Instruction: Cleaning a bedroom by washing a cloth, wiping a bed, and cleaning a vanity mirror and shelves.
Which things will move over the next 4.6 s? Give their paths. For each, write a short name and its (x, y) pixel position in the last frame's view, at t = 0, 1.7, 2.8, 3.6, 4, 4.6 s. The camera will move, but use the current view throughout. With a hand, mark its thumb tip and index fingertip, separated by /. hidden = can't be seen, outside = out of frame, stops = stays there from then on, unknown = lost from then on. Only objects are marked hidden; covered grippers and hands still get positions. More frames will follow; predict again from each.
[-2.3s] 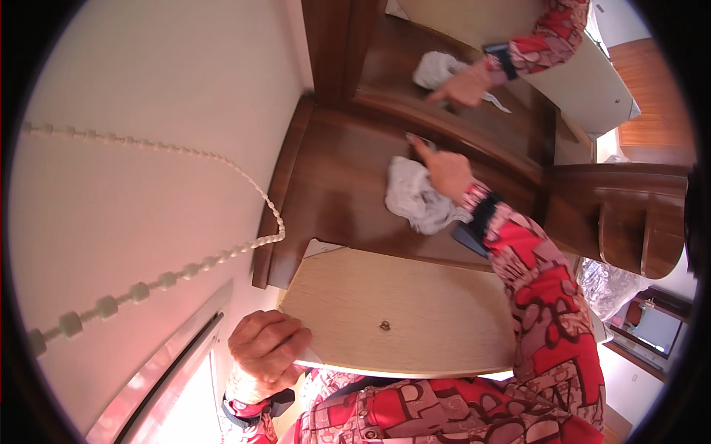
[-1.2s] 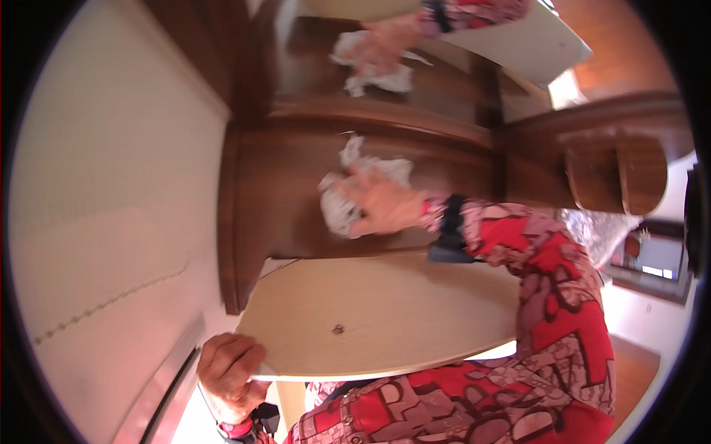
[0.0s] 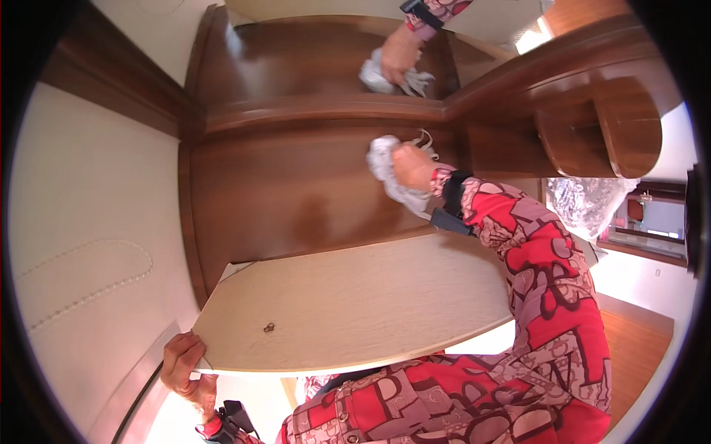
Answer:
white cleaning cloth: (394, 172) (412, 160) (398, 151) (411, 144) (409, 148) (427, 134)
large picture board with cream back: (358, 305) (369, 311) (367, 311) (366, 311) (364, 318) (374, 272)
left hand: (223, 363)/(200, 348) (233, 376)/(207, 360) (234, 376)/(209, 360) (234, 373)/(213, 354) (233, 381)/(208, 365) (250, 318)/(230, 309)
right hand: (394, 170)/(395, 167) (439, 119)/(444, 118) (438, 139)/(436, 113) (468, 122)/(459, 107) (454, 128)/(451, 121) (482, 115)/(470, 95)

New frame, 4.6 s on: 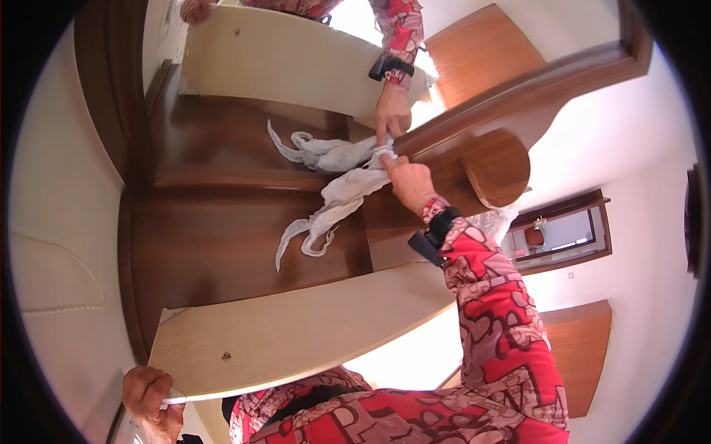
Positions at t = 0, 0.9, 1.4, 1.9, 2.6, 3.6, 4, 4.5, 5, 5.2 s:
white cleaning cloth: (344, 195) (410, 161) (460, 96) (509, 122) outside (223, 237) (379, 244) (482, 241) (478, 281) (475, 289)
large picture board with cream back: (317, 331) (335, 300) (323, 290) (389, 316) (370, 335) (332, 330) (358, 320) (413, 297) (403, 303) (411, 306)
left hand: (190, 395)/(165, 385) (201, 347)/(198, 338) (519, 57)/(531, 53) (269, 322)/(266, 310) (261, 390)/(257, 380) (258, 389)/(235, 379) (243, 376)/(223, 367) (236, 354)/(218, 347) (226, 341)/(217, 329) (210, 340)/(209, 322)
right hand: (397, 175)/(387, 158) (460, 130)/(461, 111) (539, 71)/(541, 57) (583, 86)/(587, 80) unknown

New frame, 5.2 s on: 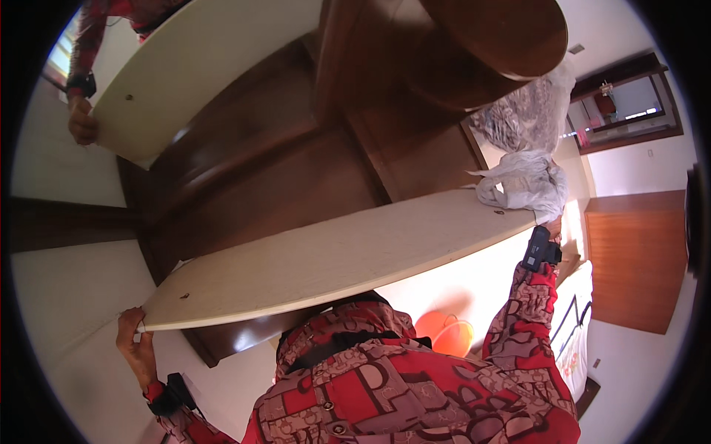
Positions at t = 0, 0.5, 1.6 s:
white cleaning cloth: (524, 184) (574, 203) (513, 188)
large picture board with cream back: (344, 254) (357, 250) (304, 240)
left hand: (151, 327)/(141, 315) (150, 323)/(145, 309) (141, 297)/(133, 290)
right hand: (552, 170)/(543, 159) (588, 197)/(588, 182) (518, 178)/(513, 165)

